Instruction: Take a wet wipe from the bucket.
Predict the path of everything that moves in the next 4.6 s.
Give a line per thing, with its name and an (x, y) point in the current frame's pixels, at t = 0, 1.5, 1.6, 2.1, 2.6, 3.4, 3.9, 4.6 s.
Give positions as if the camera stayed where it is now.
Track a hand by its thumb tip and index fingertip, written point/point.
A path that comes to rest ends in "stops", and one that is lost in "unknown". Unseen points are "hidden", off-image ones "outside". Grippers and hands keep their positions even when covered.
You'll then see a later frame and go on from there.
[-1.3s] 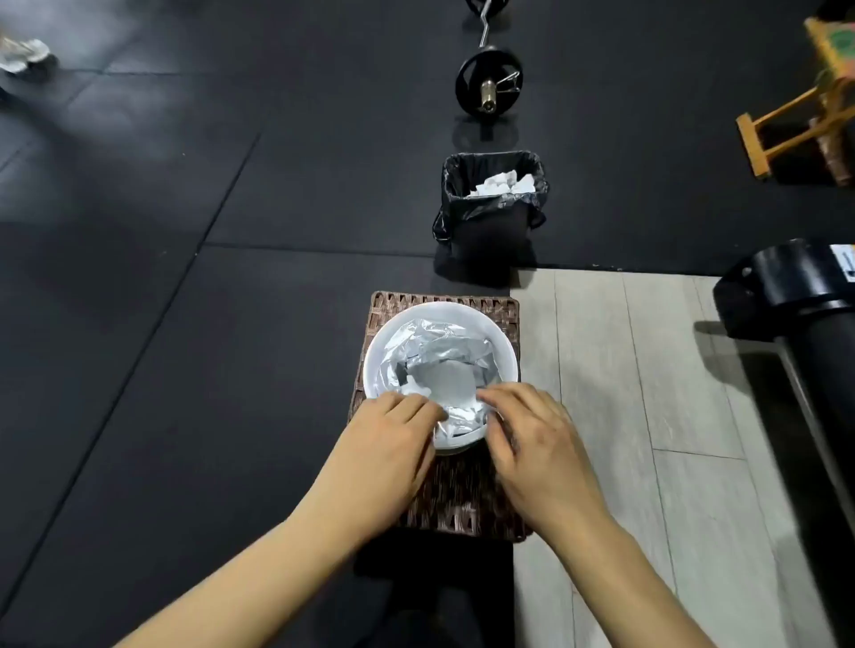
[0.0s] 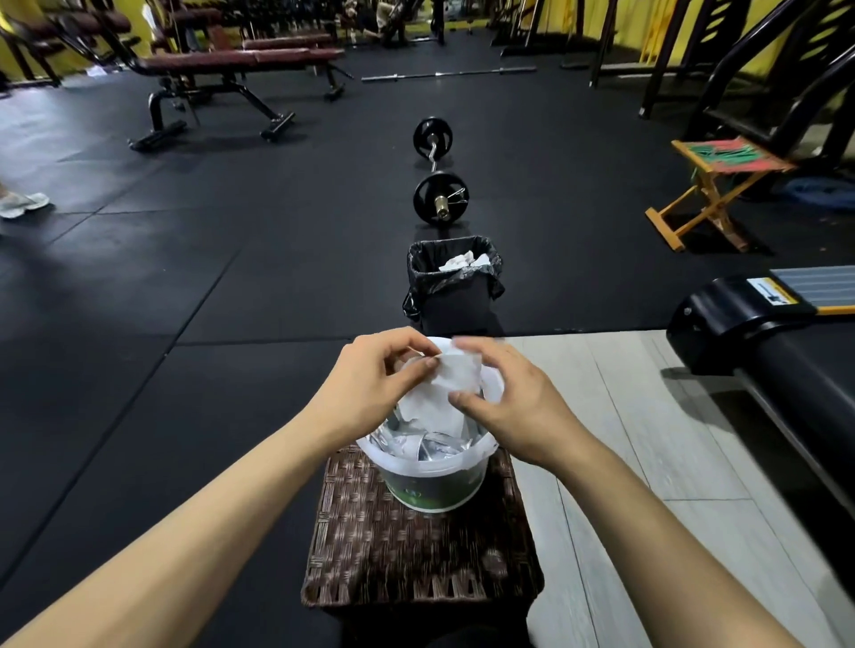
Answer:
white wet wipe: (444, 385) (428, 391) (423, 383) (433, 379) (499, 401) (484, 405) (501, 394) (498, 410)
white wet wipe: hidden hidden hidden hidden (400, 378) (413, 409) (416, 413) hidden
left hand: (437, 359)/(438, 361) (402, 392)/(397, 377) (392, 376)/(391, 350) (402, 368)/(409, 369) (379, 357)/(380, 387) (402, 356)/(398, 404) (416, 379)/(406, 395) (490, 390)/(474, 359)
right hand: (449, 391)/(453, 350) (485, 372)/(480, 383) (474, 394)/(464, 386) (453, 363)/(455, 362) (495, 336)/(501, 371) (476, 360)/(472, 343) (502, 337)/(495, 351) (475, 340)/(479, 359)

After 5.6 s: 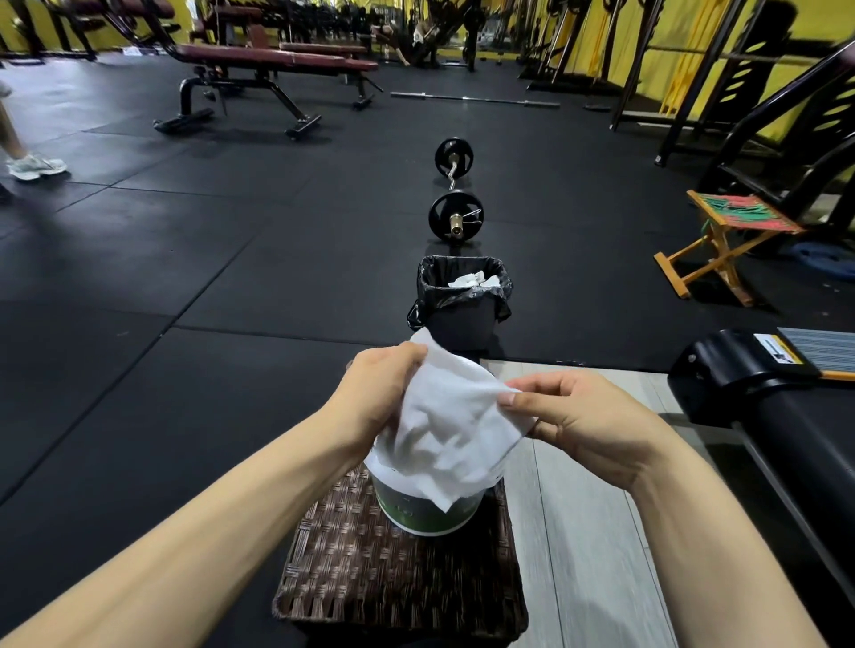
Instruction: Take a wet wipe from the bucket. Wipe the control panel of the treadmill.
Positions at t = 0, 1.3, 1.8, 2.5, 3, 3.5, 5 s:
white wet wipe: (450, 425) (646, 337) hidden hidden hidden hidden hidden
left hand: (425, 357)/(418, 373) (648, 290)/(615, 284) unknown
right hand: (499, 405)/(491, 395) (684, 305)/(639, 297) unknown

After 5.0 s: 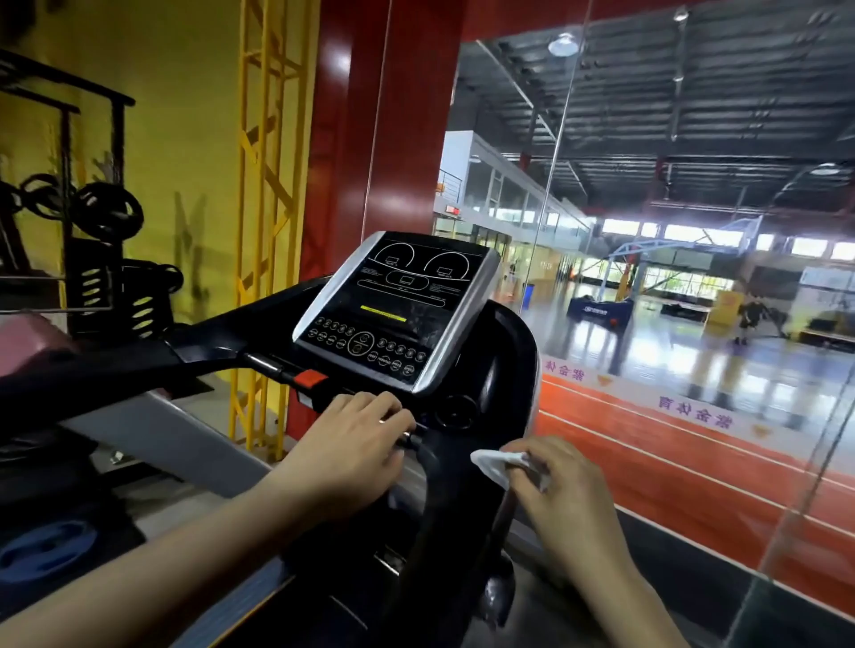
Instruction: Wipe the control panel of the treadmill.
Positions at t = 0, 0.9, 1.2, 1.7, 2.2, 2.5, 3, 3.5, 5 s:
white wet wipe: (501, 465) (457, 238) (440, 240) (453, 238) (455, 248) (432, 284) (430, 303) (402, 318) (434, 318)
left hand: (409, 443)/(414, 423) (451, 336)/(446, 306) (450, 340)/(447, 312) (449, 339)/(444, 314) (446, 340)/(442, 316) (446, 340)/(442, 316) (445, 341)/(440, 319) (434, 374)/(429, 346) (433, 375)/(426, 354)
right hand: (511, 472)/(499, 462) (467, 234)/(462, 236) (450, 240)/(445, 238) (462, 251)/(454, 255) (468, 259)/(458, 256) (448, 289)/(432, 291) (448, 309)/(428, 305) (419, 323)/(399, 328) (445, 332)/(432, 335)

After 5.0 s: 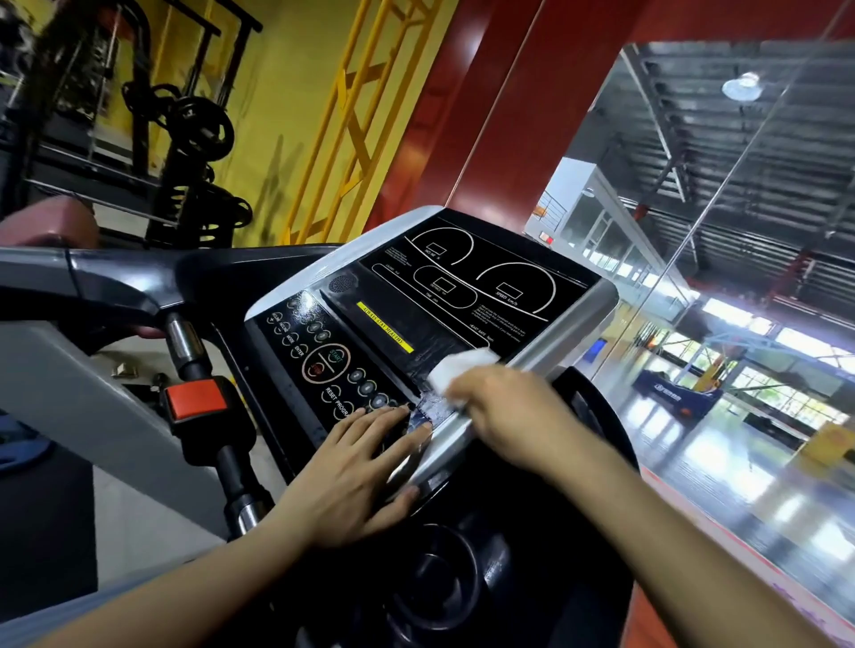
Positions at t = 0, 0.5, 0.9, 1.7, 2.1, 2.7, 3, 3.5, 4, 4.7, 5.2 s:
white wet wipe: (460, 370) (500, 343) (509, 344) (370, 366) (412, 322) (399, 355) (393, 370) (340, 372) (341, 411) (480, 407) (506, 364)
left hand: (416, 483)/(424, 430) (413, 483)/(417, 434) (397, 500)/(400, 441) (312, 532)/(317, 512) (321, 529)/(337, 482) (329, 524)/(350, 466) (329, 523)/(351, 473) (302, 532)/(308, 495) (304, 528)/(289, 517) (313, 531)/(309, 496) (410, 529)/(418, 471)
right hand: (471, 406)/(446, 400) (511, 369)/(492, 364) (511, 373)/(498, 368) (387, 403)/(368, 396) (423, 373)/(402, 354) (366, 328)/(353, 327) (421, 378)/(396, 368) (355, 402)/(339, 405) (336, 436)/(342, 430) (505, 441)/(482, 432) (508, 387)/(495, 380)

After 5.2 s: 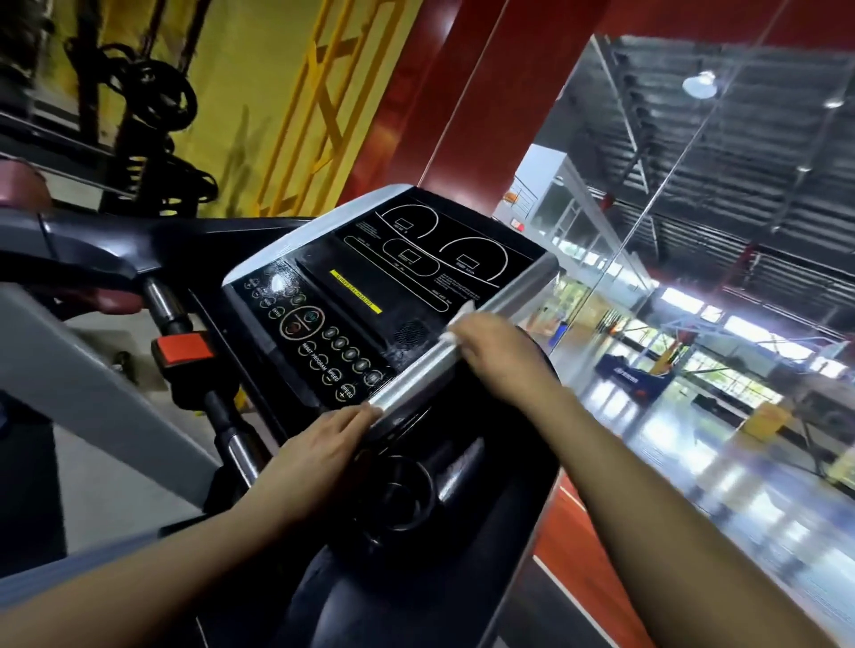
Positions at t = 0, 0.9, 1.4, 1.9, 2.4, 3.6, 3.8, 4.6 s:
white wet wipe: (458, 321) (547, 270) (410, 358) (255, 350) (165, 336) (142, 345) (173, 335) (207, 401)
left hand: (373, 451)/(382, 406) (377, 429)/(386, 406) (293, 450)/(291, 432) (220, 475)/(241, 416) (208, 505)/(223, 422) (210, 517)/(226, 420) (209, 516)/(225, 422) (176, 567)/(232, 472)
right hand: (459, 339)/(449, 335) (556, 283)/(543, 270) (408, 385)/(389, 383) (277, 351)/(250, 354) (179, 346)/(149, 341) (162, 352)/(128, 352) (187, 333)/(165, 327) (221, 412)/(208, 426)

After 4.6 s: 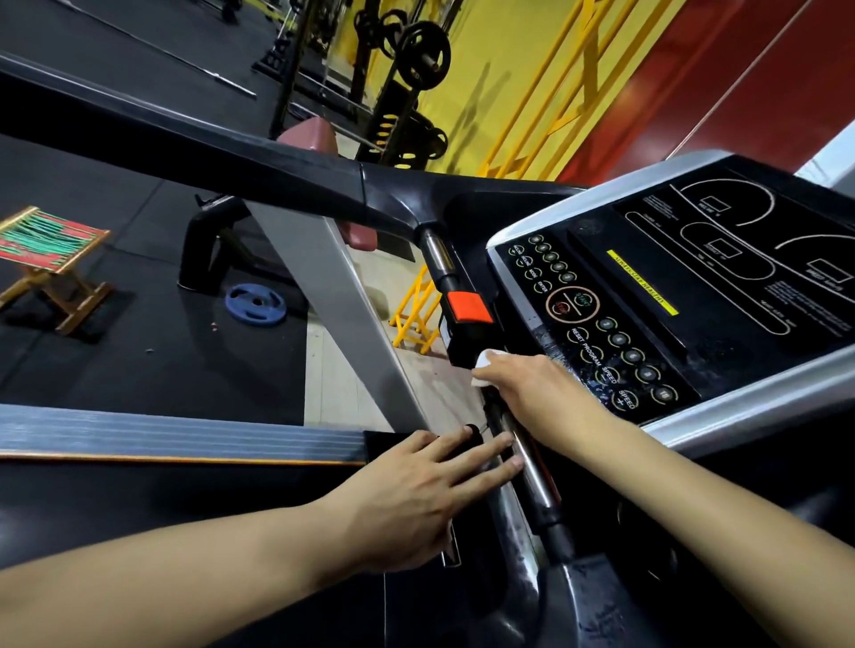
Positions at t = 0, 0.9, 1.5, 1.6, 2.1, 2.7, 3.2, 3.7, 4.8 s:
white wet wipe: (485, 365) (492, 376) (493, 365) (509, 389) (523, 480) (531, 436) (540, 462) (549, 390) hidden
left hand: (451, 515)/(517, 451) (454, 533)/(523, 460) (455, 541)/(525, 463) (453, 539)/(526, 462) (440, 494)/(469, 454) (436, 446)/(499, 394) (423, 434)/(496, 392) (434, 426)/(504, 388) (441, 428)/(505, 385)
right hand: (497, 380)/(481, 389) (508, 380)/(482, 381) (504, 371)/(489, 361) (512, 378)/(497, 374) (561, 511)/(518, 507) (537, 436)/(533, 458) (548, 468)/(555, 491) (566, 420)/(553, 422) (505, 365)/(502, 360)

